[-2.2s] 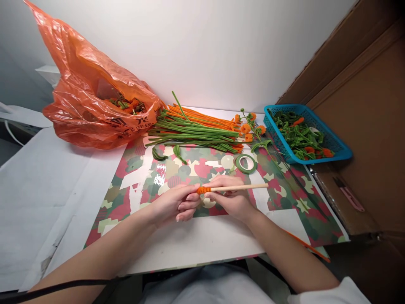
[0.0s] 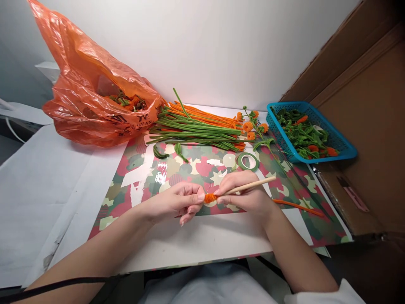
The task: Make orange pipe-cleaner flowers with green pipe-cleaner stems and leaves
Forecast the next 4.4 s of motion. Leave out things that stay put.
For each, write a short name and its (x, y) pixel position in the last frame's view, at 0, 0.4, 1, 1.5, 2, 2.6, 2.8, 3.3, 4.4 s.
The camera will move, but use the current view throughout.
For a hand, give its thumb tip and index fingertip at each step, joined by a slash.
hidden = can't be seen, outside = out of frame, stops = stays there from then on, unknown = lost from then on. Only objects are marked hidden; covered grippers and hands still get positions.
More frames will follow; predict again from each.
wooden stick: (235, 190) (231, 185) (230, 180) (231, 185) (227, 179) (227, 177) (227, 179) (224, 179) (228, 195)
orange pipe cleaner: (210, 198) (209, 194) (210, 187) (207, 193) (208, 183) (207, 181) (208, 183) (208, 184) (208, 201)
left hand: (209, 197)/(197, 204) (208, 191)/(200, 207) (206, 189)/(195, 210) (204, 190)/(190, 208) (199, 187)/(194, 192) (199, 186)/(201, 187) (200, 187)/(201, 189) (202, 189)/(201, 192) (207, 196)/(199, 213)
right hand: (216, 202)/(214, 197) (211, 196)/(211, 192) (213, 190)/(213, 185) (211, 196)/(210, 192) (211, 186)/(214, 185) (212, 185)/(214, 183) (210, 188)/(212, 185) (208, 190)/(209, 186) (215, 208)/(212, 204)

